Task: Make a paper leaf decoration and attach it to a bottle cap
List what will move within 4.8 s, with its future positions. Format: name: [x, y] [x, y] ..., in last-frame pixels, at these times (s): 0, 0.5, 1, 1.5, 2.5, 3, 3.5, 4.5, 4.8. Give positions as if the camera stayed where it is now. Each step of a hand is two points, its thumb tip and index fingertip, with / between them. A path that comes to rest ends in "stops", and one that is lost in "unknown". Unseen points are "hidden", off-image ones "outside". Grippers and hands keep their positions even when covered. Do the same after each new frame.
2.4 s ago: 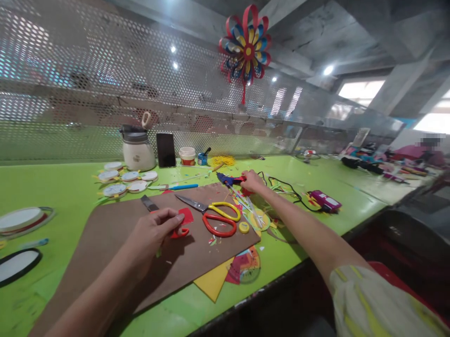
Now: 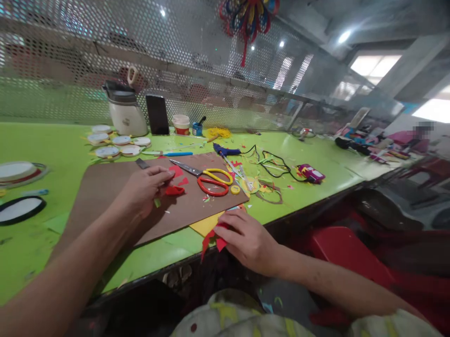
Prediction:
red sheet with cut-out holes: [215, 239] [199, 250] [192, 234] [204, 229] [198, 229] [193, 230] [207, 229] stops
right hand: [226, 239]/[215, 234] [212, 251]/[202, 242] [194, 237]/[197, 232] [213, 250]/[208, 244] [199, 258]/[200, 229] [204, 257]/[200, 234] [230, 150]/[228, 149] unknown

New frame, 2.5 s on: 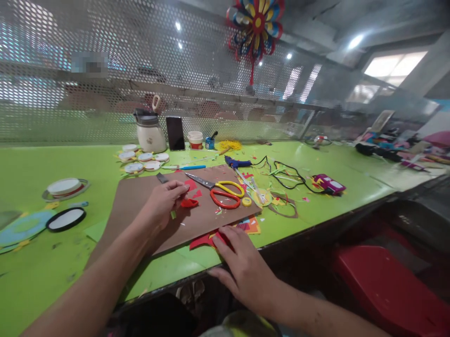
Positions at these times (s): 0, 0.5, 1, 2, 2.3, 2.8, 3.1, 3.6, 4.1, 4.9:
red sheet with cut-out holes: [212, 241] [208, 242] [222, 242] stops
blue hot glue gun: [236, 163] [236, 163] [236, 163] [230, 164] [228, 164] [224, 176] [223, 177] stops
right hand: [214, 270]/[215, 241] [219, 270]/[215, 246] [242, 162]/[240, 161] unknown

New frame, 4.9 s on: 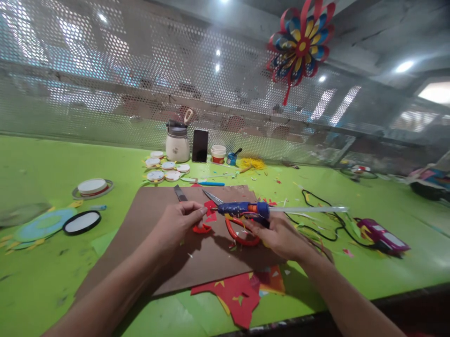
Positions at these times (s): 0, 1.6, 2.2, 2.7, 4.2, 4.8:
small red paper cutout: [210, 209] [196, 192] [202, 194] [209, 204] [219, 211] [220, 212]
green paper leaf: hidden hidden [215, 200] hidden [223, 211] [224, 209]
blue hot glue gun: [245, 209] [266, 199] stops
left hand: [213, 209]/[206, 215] [195, 200]/[189, 206] [204, 202]/[203, 199] [208, 211]/[208, 210] [221, 216]/[225, 218] [221, 217]/[222, 222]
right hand: [246, 223]/[240, 224] [182, 240]/[185, 243] [210, 214]/[213, 217] [215, 218]/[212, 214] [228, 202]/[231, 203] [229, 200]/[232, 202]

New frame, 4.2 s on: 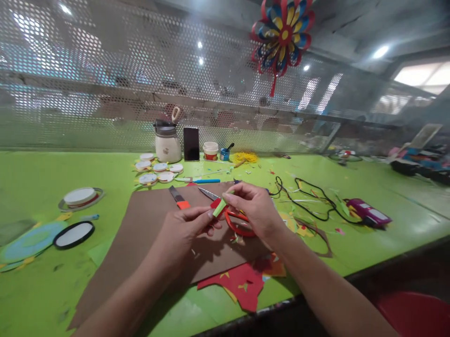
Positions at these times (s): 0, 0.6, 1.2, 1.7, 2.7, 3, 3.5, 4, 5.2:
green paper leaf: [220, 207] [221, 205] [223, 204] [223, 205] [222, 204] [223, 201] [223, 192] stops
left hand: [219, 212]/[223, 213] [219, 213]/[221, 217] [222, 214]/[225, 222] [222, 215]/[225, 221] [223, 213]/[225, 219] [222, 212]/[224, 217] [218, 210]/[221, 216] [219, 211]/[222, 212] [217, 209]/[222, 212]
right hand: [224, 197]/[227, 198] [225, 195]/[229, 197] [227, 195]/[228, 194] [228, 197]/[226, 186] [228, 198]/[224, 188] [232, 193]/[229, 182] [214, 201]/[215, 211] [214, 203]/[216, 209] [217, 199]/[218, 211]

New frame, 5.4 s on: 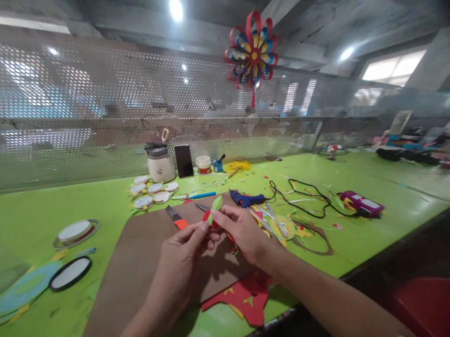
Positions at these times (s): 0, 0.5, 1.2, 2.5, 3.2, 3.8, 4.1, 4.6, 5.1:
small red paper cutout: [209, 218] [214, 222] [211, 224] [216, 229] [217, 231] [215, 232] [212, 232] [216, 232] [216, 230]
green paper leaf: [216, 207] [217, 208] [215, 212] [216, 217] [217, 219] [214, 222] [213, 224] [217, 219] [217, 217]
left hand: [212, 224]/[216, 227] [211, 224]/[215, 225] [215, 225]/[214, 230] [215, 229]/[215, 233] [214, 230]/[214, 235] [213, 231]/[211, 241] [210, 233]/[209, 238] [214, 232]/[214, 239] [216, 227]/[217, 235]
right hand: [211, 212]/[213, 226] [216, 212]/[217, 222] [211, 221]/[217, 229] [216, 215]/[217, 221] [215, 216]/[219, 223] [215, 219]/[218, 226] [217, 223]/[215, 227] [218, 216]/[220, 221] [218, 217]/[219, 218]

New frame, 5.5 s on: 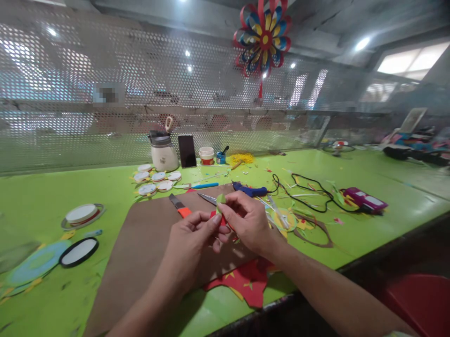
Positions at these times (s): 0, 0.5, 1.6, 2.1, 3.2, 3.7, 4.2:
green paper leaf: [220, 203] [220, 204] [219, 205] [217, 203] [217, 205] [214, 203] [212, 208]
left hand: [225, 215]/[222, 224] [225, 219]/[221, 225] [224, 216]/[222, 225] [223, 215]/[220, 222] [223, 220]/[217, 227] [221, 222]/[215, 222] [220, 219]/[212, 221]
right hand: [221, 206]/[222, 208] [220, 206]/[222, 210] [219, 207]/[223, 211] [218, 205]/[221, 214] [212, 213]/[219, 219] [214, 214]/[217, 217] [213, 219]/[218, 220]

